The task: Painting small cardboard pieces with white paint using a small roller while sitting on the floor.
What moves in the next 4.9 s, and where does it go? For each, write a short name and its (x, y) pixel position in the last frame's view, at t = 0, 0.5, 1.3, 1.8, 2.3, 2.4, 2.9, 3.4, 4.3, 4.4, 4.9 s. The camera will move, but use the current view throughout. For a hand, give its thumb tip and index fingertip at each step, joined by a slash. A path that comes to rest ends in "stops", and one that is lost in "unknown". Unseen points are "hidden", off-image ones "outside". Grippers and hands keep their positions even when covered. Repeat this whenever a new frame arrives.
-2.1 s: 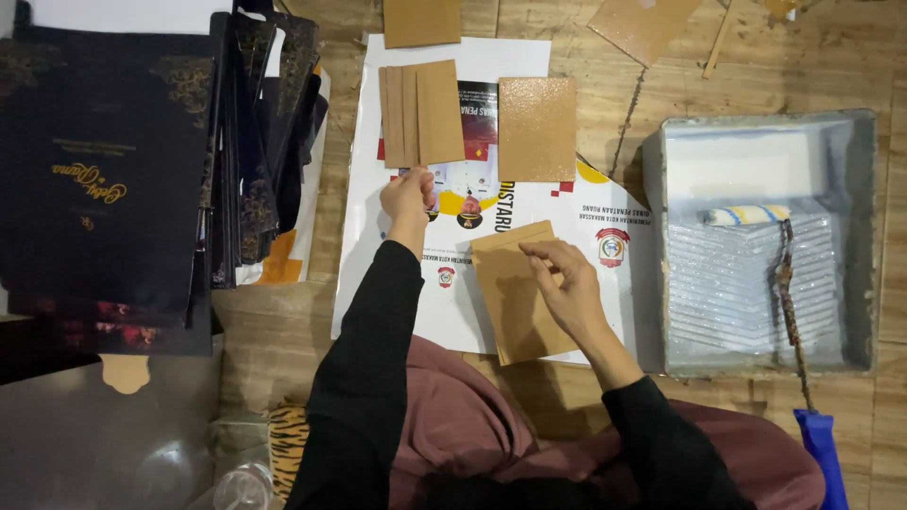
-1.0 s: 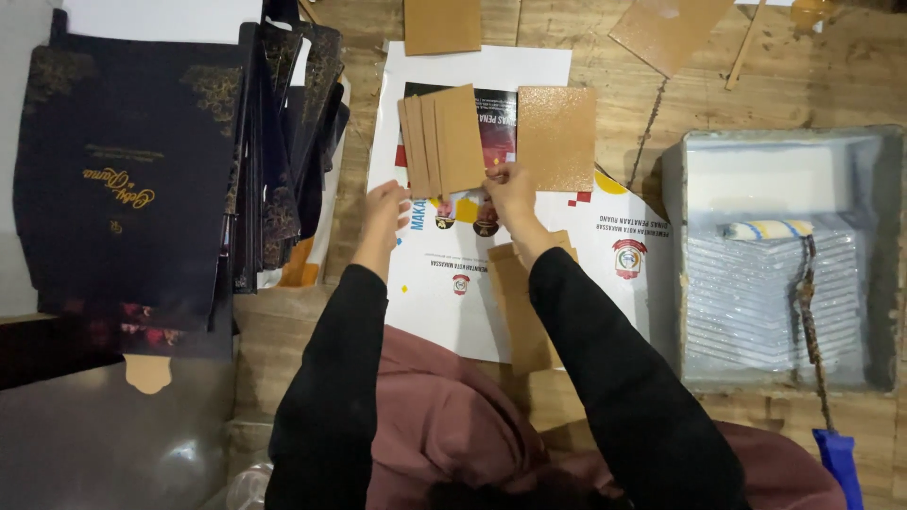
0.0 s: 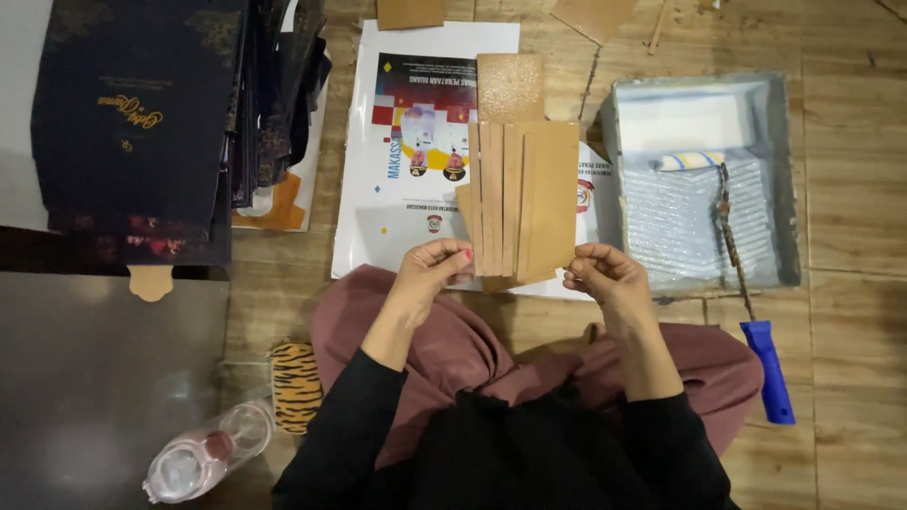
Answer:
fanned bunch of brown cardboard pieces: (522, 200) (508, 203) (490, 1) (490, 1) (490, 1) (490, 1) (490, 1) (490, 1) hidden hidden hidden
small paint roller with blue handle: (740, 272) (740, 272) (740, 272) (740, 272) (740, 272) (740, 272) (739, 267) (802, 260) (761, 240) (768, 238) (784, 332)
left hand: (468, 255)/(470, 248) (465, 243)/(466, 237) (448, 232)/(410, 206) (445, 233)/(410, 206) (437, 265)/(421, 228) (456, 285)/(443, 257) outside (463, 435)/(512, 471) (486, 301)/(473, 278) (487, 303)/(475, 282) (488, 298)/(484, 298)
right hand: (576, 265)/(580, 252) (565, 251)/(564, 237) (544, 37)/(561, 30) (621, 187)/(612, 174) (757, 304)/(779, 289) (756, 332)/(789, 320) (741, 333)/(776, 305) (804, 336)/(813, 291) (782, 306)/(783, 261) (792, 309)/(790, 262) (843, 423)/(817, 354)

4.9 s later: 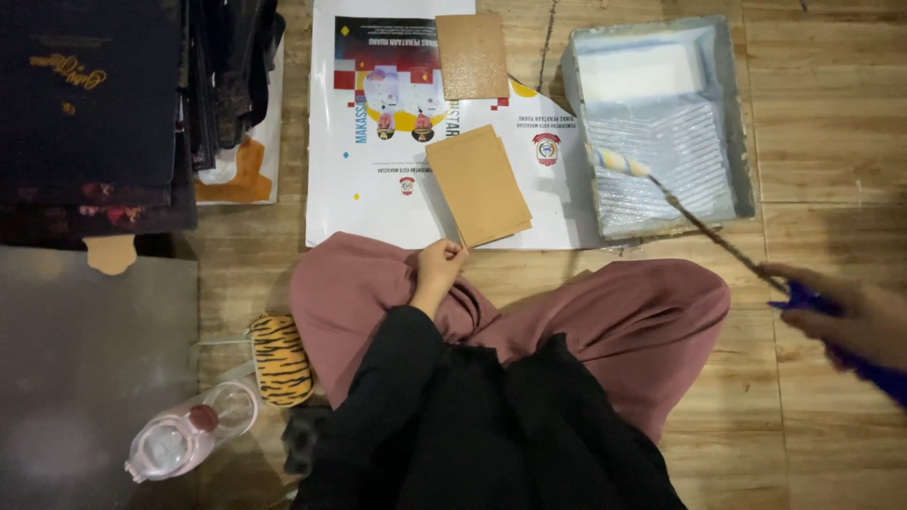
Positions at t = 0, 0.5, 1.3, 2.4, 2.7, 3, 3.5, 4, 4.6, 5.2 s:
small paint roller with blue handle: (737, 255) (605, 299) (600, 283) (568, 269) (591, 307) (575, 282) (622, 330) (606, 279) (629, 318) (564, 217)
left hand: (464, 255)/(460, 255) (466, 256)/(462, 256) (465, 255)/(464, 253) (454, 258)/(448, 243) (422, 244)/(408, 226) (407, 238)/(400, 226) (405, 237)/(399, 227) (462, 254)/(451, 234) stops
right hand: (791, 322)/(766, 266) (642, 379)/(623, 315) (650, 353)/(619, 297) (620, 343)/(589, 285) (649, 383)/(614, 325) (634, 354)/(597, 301) (675, 421)/(652, 355) (651, 355)/(630, 296) (678, 404)/(659, 342) (602, 273)/(581, 228)

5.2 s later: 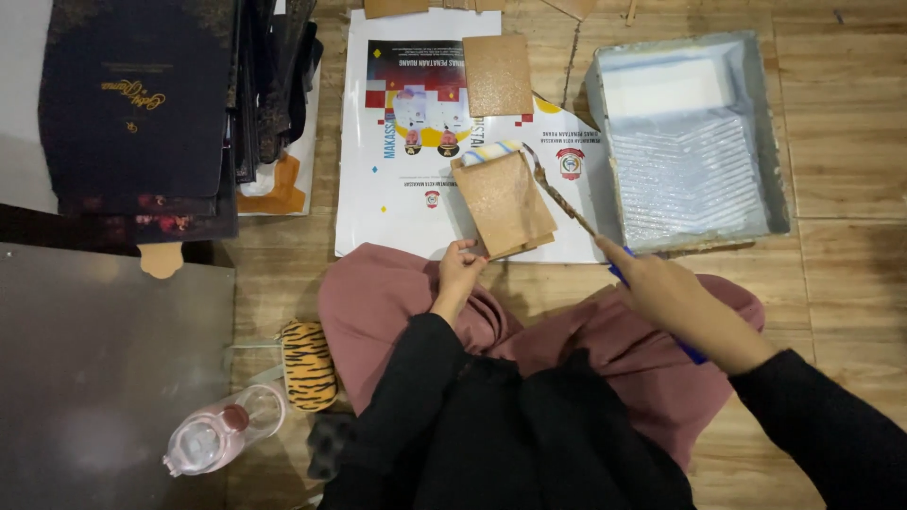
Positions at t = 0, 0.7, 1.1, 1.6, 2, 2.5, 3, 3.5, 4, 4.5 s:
small paint roller with blue handle: (587, 228) (583, 244) (632, 327) (596, 307) (625, 347) (624, 316) (670, 317) (582, 245) (586, 242) (557, 224)
left hand: (482, 261)/(474, 245) (480, 258)/(477, 248) (435, 243)/(444, 236) (414, 244)/(430, 231) (402, 249)/(422, 234) (402, 247)/(423, 231) (399, 247)/(422, 231) stops
right hand: (624, 286)/(603, 239) (624, 306)/(604, 262) (686, 412)/(660, 353) (640, 380)/(622, 324) (672, 434)/(650, 363) (668, 397)/(649, 332) (715, 404)/(695, 330) (639, 296)/(601, 255) (632, 310)/(609, 255) (602, 287)/(579, 241)

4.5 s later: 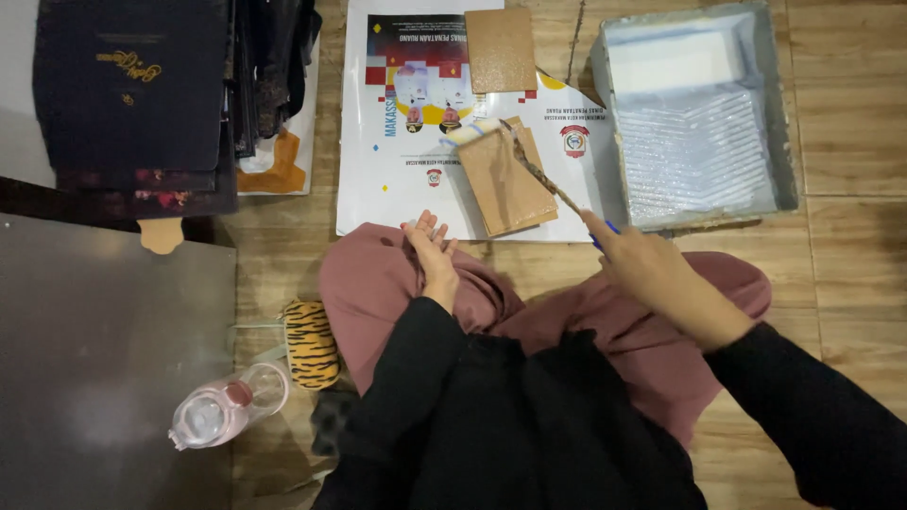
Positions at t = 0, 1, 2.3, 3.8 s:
small paint roller with blue handle: (567, 200) (579, 235) (695, 171) (726, 192)
left hand: (399, 223)/(423, 210) (403, 227)/(432, 208) (412, 220)/(440, 207) (448, 169)/(460, 181)
right hand: (611, 262)/(588, 216) (626, 297)/(604, 246) (720, 245)/(739, 180) (569, 203)/(558, 204)

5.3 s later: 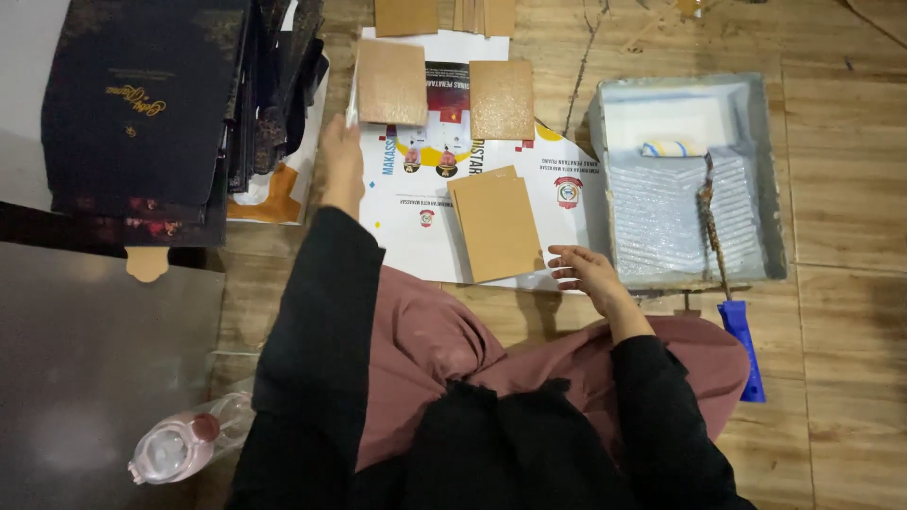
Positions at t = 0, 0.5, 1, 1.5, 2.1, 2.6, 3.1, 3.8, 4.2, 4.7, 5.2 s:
small paint roller with blue handle: (719, 255) (719, 255) (719, 255) (729, 247) (724, 242) (738, 249) (764, 293) (743, 331) (740, 333) (740, 333) (735, 263)
grey paint tray: (689, 180) (689, 180) (689, 180) (689, 180) (689, 180) (689, 180) (689, 180) (689, 180) (695, 213) (676, 152) (675, 144)
left hand: (354, 130)/(339, 120) (385, 226)/(380, 220) (404, 232)/(402, 239) (413, 239)/(408, 248) (418, 243)/(411, 250) (415, 245)/(413, 247) (416, 248)/(415, 249) (414, 247)/(417, 243) stops
right hand: (563, 252)/(553, 250) (572, 250)/(567, 244) (737, 305)/(766, 290) (729, 297)/(748, 256) (726, 288)/(734, 255) (758, 314)/(758, 264) (786, 362)/(785, 313) (746, 406)/(797, 370) (783, 318)/(729, 331) (746, 237)/(695, 254) (742, 293)/(746, 254)

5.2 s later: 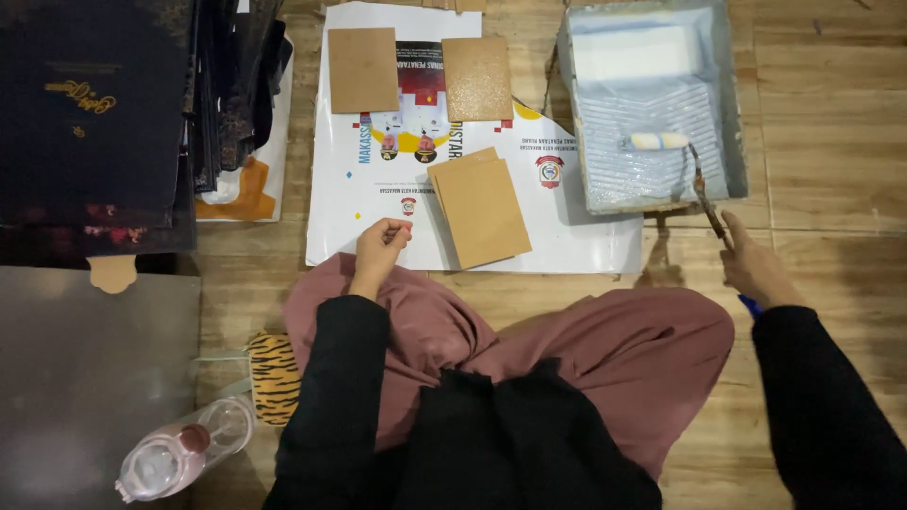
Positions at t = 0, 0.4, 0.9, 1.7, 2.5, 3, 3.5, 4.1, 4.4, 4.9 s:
small paint roller with blue handle: (717, 227) (706, 242) (572, 302) (539, 254) (528, 248) (561, 345) (553, 317) (570, 359) (608, 347) (580, 290)
left hand: (405, 235)/(409, 229) (447, 275)/(444, 281) (476, 271)/(473, 276) (472, 271)/(471, 275) (460, 268)/(459, 269) (396, 241)/(407, 236) (387, 241)/(404, 233) (387, 241)/(403, 234) (446, 261)/(448, 257) (465, 272)/(463, 273)
right hand: (725, 256)/(727, 217) (705, 251)/(694, 211) (582, 344)/(571, 291) (548, 279)/(533, 245) (541, 270)/(524, 237) (579, 387)/(561, 341) (563, 356)/(544, 307) (589, 399)/(570, 350) (624, 381)/(598, 333) (584, 304)/(565, 269)

